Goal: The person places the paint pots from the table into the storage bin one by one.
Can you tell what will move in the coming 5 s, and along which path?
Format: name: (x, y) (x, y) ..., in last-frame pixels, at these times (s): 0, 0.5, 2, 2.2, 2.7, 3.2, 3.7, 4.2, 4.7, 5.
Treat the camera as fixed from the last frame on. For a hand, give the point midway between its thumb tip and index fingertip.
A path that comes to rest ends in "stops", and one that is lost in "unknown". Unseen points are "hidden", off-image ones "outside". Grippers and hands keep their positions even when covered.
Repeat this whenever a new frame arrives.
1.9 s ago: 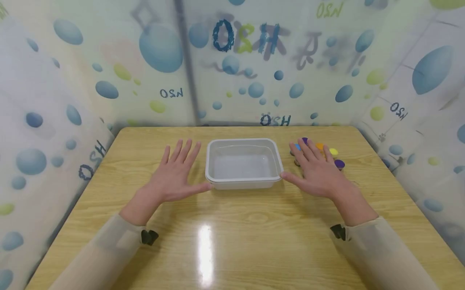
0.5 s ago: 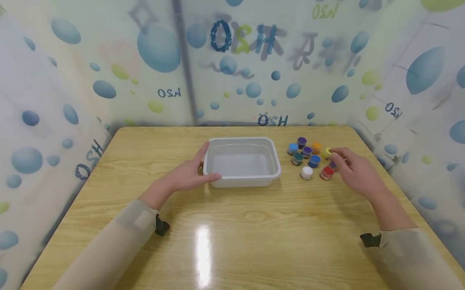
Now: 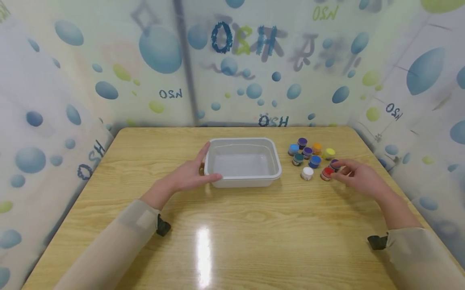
red paint pot: (328, 173) (328, 173) (274, 150) (261, 148) (236, 147) (223, 150) (222, 155) (220, 158) stops
right hand: (327, 170) (323, 174) (268, 152) (256, 150) (231, 149) (217, 152) (217, 158) stops

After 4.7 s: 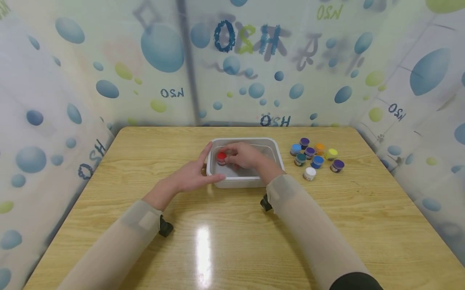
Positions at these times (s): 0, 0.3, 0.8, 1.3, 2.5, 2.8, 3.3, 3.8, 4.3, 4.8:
white paint pot: (310, 174) (310, 174) (310, 174) (310, 174) (310, 174) (311, 174) (311, 174) (309, 167) (296, 158) (263, 154)
right hand: (218, 156) (218, 156) (238, 148) (271, 151) (308, 171) (306, 172) (305, 174) (304, 168) (291, 160) (260, 156)

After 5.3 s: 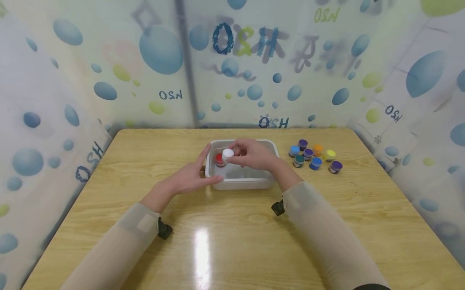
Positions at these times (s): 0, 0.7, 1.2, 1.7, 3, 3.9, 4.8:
white paint pot: (228, 155) (224, 167) (222, 168) stops
right hand: (223, 156) (220, 168) (218, 169) (217, 168) (264, 153) (330, 161) (332, 167)

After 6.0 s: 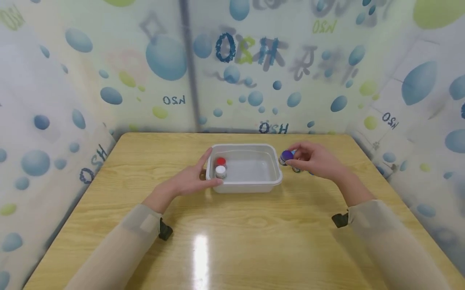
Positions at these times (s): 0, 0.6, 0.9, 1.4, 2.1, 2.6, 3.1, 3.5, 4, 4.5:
dark purple paint pot: (286, 157) (242, 160) (227, 165) (223, 174) stops
right hand: (283, 158) (240, 162) (223, 166) (219, 175) (219, 177) (219, 169) (246, 154) (281, 157) (313, 164) (315, 166)

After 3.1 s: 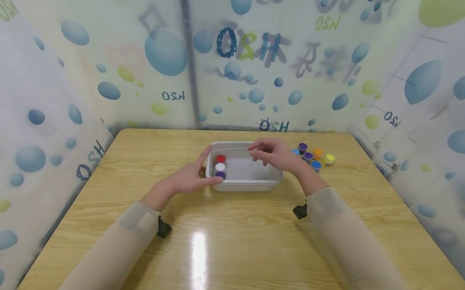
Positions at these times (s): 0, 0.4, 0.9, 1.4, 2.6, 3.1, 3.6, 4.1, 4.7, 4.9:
blue paint pot: (316, 166) (316, 166) (316, 166) (315, 167) (304, 159) (272, 158) (247, 158) (234, 158) (235, 163) (233, 162)
right hand: (246, 152) (282, 156) (314, 163) (315, 165) (299, 159) (269, 159) (244, 159) (229, 158) (231, 163) (232, 162)

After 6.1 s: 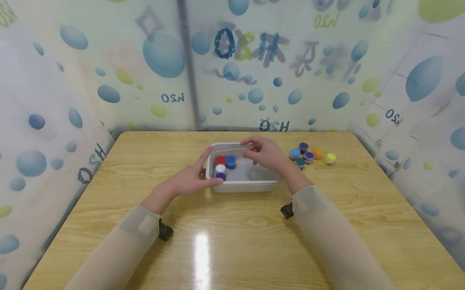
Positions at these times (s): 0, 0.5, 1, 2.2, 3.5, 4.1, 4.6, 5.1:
dark green paint pot: (300, 164) hidden hidden (299, 164) (240, 157) (233, 167) stops
right hand: (238, 149) (268, 150) (289, 158) (296, 164) (237, 159) (229, 168) stops

